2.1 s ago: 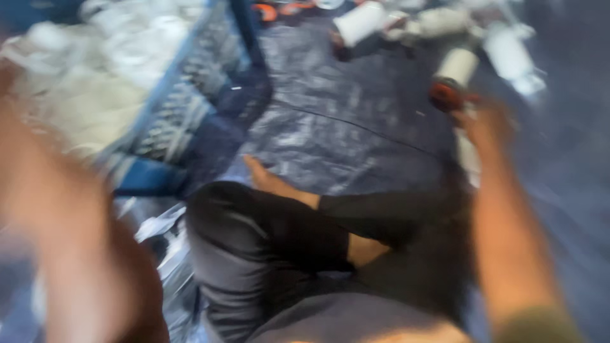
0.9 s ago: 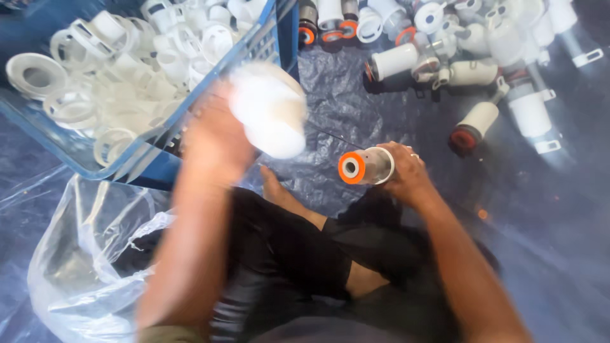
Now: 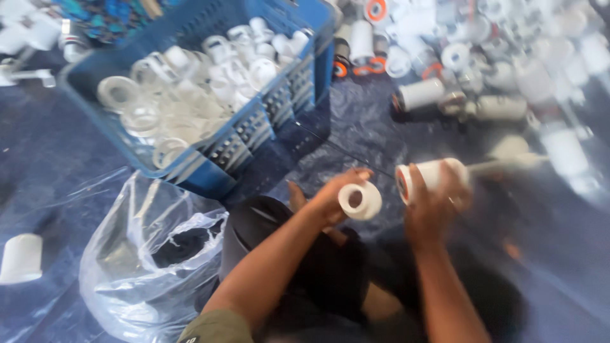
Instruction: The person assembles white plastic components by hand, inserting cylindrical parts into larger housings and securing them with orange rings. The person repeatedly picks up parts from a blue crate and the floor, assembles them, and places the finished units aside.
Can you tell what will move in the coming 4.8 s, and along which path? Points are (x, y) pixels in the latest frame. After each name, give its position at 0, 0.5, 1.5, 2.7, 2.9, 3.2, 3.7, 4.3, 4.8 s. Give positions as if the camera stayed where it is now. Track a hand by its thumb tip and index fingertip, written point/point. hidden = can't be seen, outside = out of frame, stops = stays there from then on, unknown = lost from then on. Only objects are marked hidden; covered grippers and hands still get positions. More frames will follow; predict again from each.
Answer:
white cylindrical valve with grey stem and orange seal: (434, 179) (435, 180) (391, 170) (371, 176) (374, 175) (374, 176) (394, 150) (402, 156) (376, 161)
white slotted base fitting with threaded neck: (359, 200) (366, 228) (366, 220) (384, 202) (390, 206) (388, 206) (382, 205) (384, 209) (380, 210)
left hand: (366, 174)/(372, 173) (382, 207)/(392, 191) (374, 185)/(376, 182) (376, 191)/(379, 180) (380, 202)/(380, 185) (378, 199)/(375, 185) (370, 198)/(380, 182) (379, 201)/(389, 184) (377, 200)/(382, 186)
right hand: (406, 189)/(413, 169) (407, 194)/(419, 175) (392, 199)/(400, 185) (397, 195)/(393, 187) (404, 195)/(396, 190) (399, 199)/(394, 190) (393, 209)/(400, 189) (388, 210)/(395, 188) (382, 200)/(389, 189)

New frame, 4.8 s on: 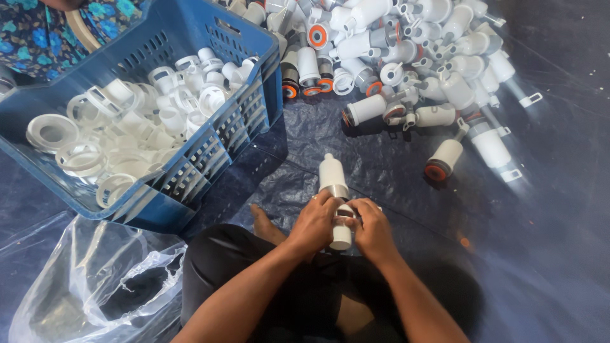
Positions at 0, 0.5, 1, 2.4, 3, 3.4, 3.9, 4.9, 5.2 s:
white cylindrical valve with grey stem and orange seal: (333, 180) (337, 185) (335, 187) (332, 179) (302, 161) (330, 170) (335, 186) (328, 174) (322, 178)
white slotted base fitting with threaded neck: (342, 227) (342, 221) (341, 229) (344, 221) (333, 223) (343, 218) (350, 220) (346, 211) (345, 211)
left hand: (339, 217)/(342, 204) (339, 209)/(337, 198) (347, 224)/(337, 208) (336, 202)/(330, 191) (309, 180)/(311, 173) (336, 199)/(325, 180) (346, 219)/(331, 177) (346, 195)/(338, 177) (342, 194)/(333, 180)
right hand: (343, 217)/(348, 205) (351, 216)/(352, 205) (342, 222)/(349, 210) (350, 212)/(351, 201) (345, 218)/(343, 198) (328, 233)/(330, 219) (326, 223)/(344, 209) (327, 215)/(351, 209) (326, 217)/(349, 209)

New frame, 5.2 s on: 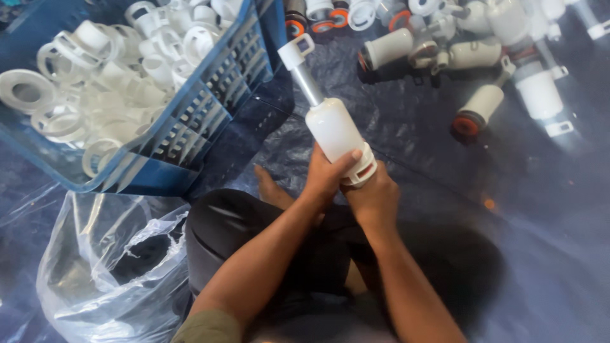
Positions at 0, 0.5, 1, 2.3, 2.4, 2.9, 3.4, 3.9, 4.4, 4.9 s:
white cylindrical valve with grey stem and orange seal: (335, 131) (340, 133) (355, 143) (351, 132) (350, 136) (355, 139) (373, 157) (349, 124) (343, 156) (348, 161)
white slotted base fitting with threaded neck: (360, 171) (365, 171) (363, 189) (366, 173) (364, 175) (364, 179) (362, 209) (345, 178) (343, 206) (348, 205)
left hand: (358, 152)/(348, 134) (365, 153)/(353, 136) (360, 170)/(369, 144) (367, 157)/(365, 139) (372, 158)/(350, 130) (372, 161)/(362, 125) (360, 188)/(386, 163) (360, 158)/(380, 128) (348, 173)/(370, 139) (354, 167)/(365, 132)
right hand: (339, 177)/(365, 168) (347, 178)/(371, 171) (348, 202)/(344, 183) (345, 185)/(352, 176) (344, 181)/(358, 166) (336, 179)/(359, 168) (355, 214)/(342, 198) (341, 196)/(329, 185) (337, 219)/(332, 202) (332, 212)/(334, 187)

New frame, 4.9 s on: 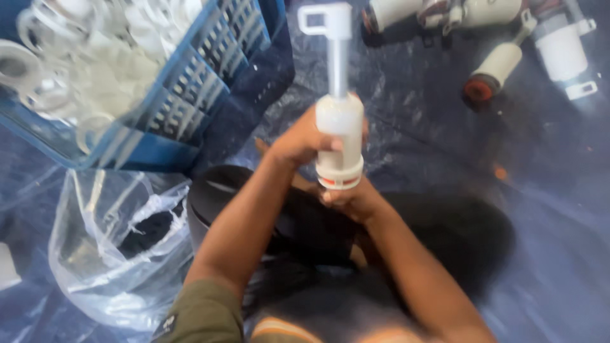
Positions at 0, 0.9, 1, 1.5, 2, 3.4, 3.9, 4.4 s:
white cylindrical valve with grey stem and orange seal: (339, 131) (322, 113) (322, 111) (342, 118) (345, 122) (368, 159) (358, 158) (364, 154)
white slotted base fitting with threaded neck: (339, 179) (333, 161) (335, 154) (351, 158) (350, 162) (394, 150) (383, 143) (387, 143)
left hand: (343, 137)/(357, 98) (331, 100)/(334, 98) (342, 105)/(330, 99) (358, 118)/(323, 99) (360, 128)/(343, 100) (168, 237)/(171, 234) (155, 221)/(158, 222) (140, 220)/(142, 216)
right hand: (324, 187)/(326, 161) (332, 170)/(324, 166) (326, 167)/(325, 164) (330, 159)/(342, 149) (336, 171)/(340, 153) (374, 160)/(398, 138) (367, 157)/(384, 133) (372, 156)/(391, 132)

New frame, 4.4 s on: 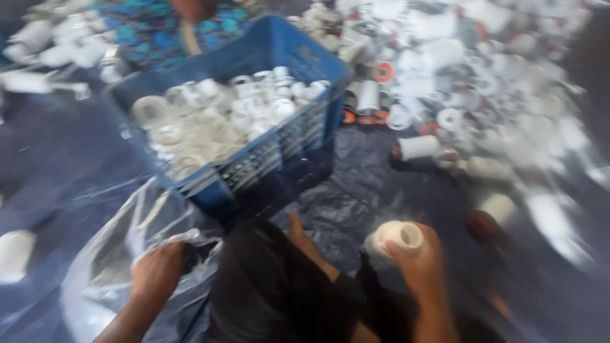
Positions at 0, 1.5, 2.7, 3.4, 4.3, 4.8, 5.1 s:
white cylindrical valve with grey stem and orange seal: (384, 241) (391, 240) (388, 248) (396, 240) (388, 261) (385, 256) (401, 242)
white slotted base fitting with threaded neck: (404, 236) (400, 230) (399, 241) (404, 231) (399, 258) (397, 252) (412, 233)
black rubber ring: (189, 256) (395, 241) (392, 252) (399, 242) (387, 258) (387, 257) (403, 239)
left hand: (177, 252)/(179, 250) (398, 207)/(393, 213) (403, 215)/(391, 225) (392, 214)/(389, 218) (404, 234)/(397, 237) (405, 229)/(392, 234) (398, 220)/(395, 225)
right hand: (391, 244)/(409, 229) (421, 223)/(413, 224) (417, 228)/(410, 232) (422, 228)/(414, 238) (406, 237)/(409, 245) (413, 244)/(410, 248) (427, 237)/(418, 239)

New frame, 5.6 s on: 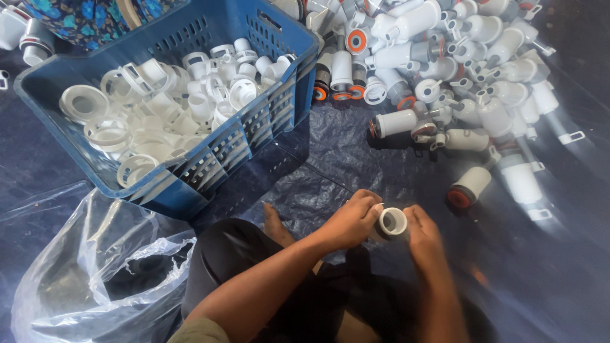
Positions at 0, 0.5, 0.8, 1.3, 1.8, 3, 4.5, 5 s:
white slotted base fitting with threaded neck: (392, 222) (393, 224) (391, 232) (391, 231) (395, 218) (402, 213) (398, 217) (398, 230)
black rubber ring: (383, 229) (385, 230) (380, 237) (381, 236) (385, 225) (391, 221) (393, 229) (392, 242)
left hand: (379, 204)/(379, 206) (385, 207)/(377, 208) (387, 213)/(381, 215) (387, 212)/(378, 210) (381, 211)/(393, 203) (380, 213)/(392, 197) (382, 215)/(392, 196) (382, 223)/(399, 212)
right hand: (408, 210)/(397, 220) (408, 215)/(400, 221) (404, 219)/(398, 224) (402, 220)/(403, 224) (409, 231)/(411, 213) (407, 224)/(406, 200) (413, 221)/(404, 219) (408, 227)/(405, 224)

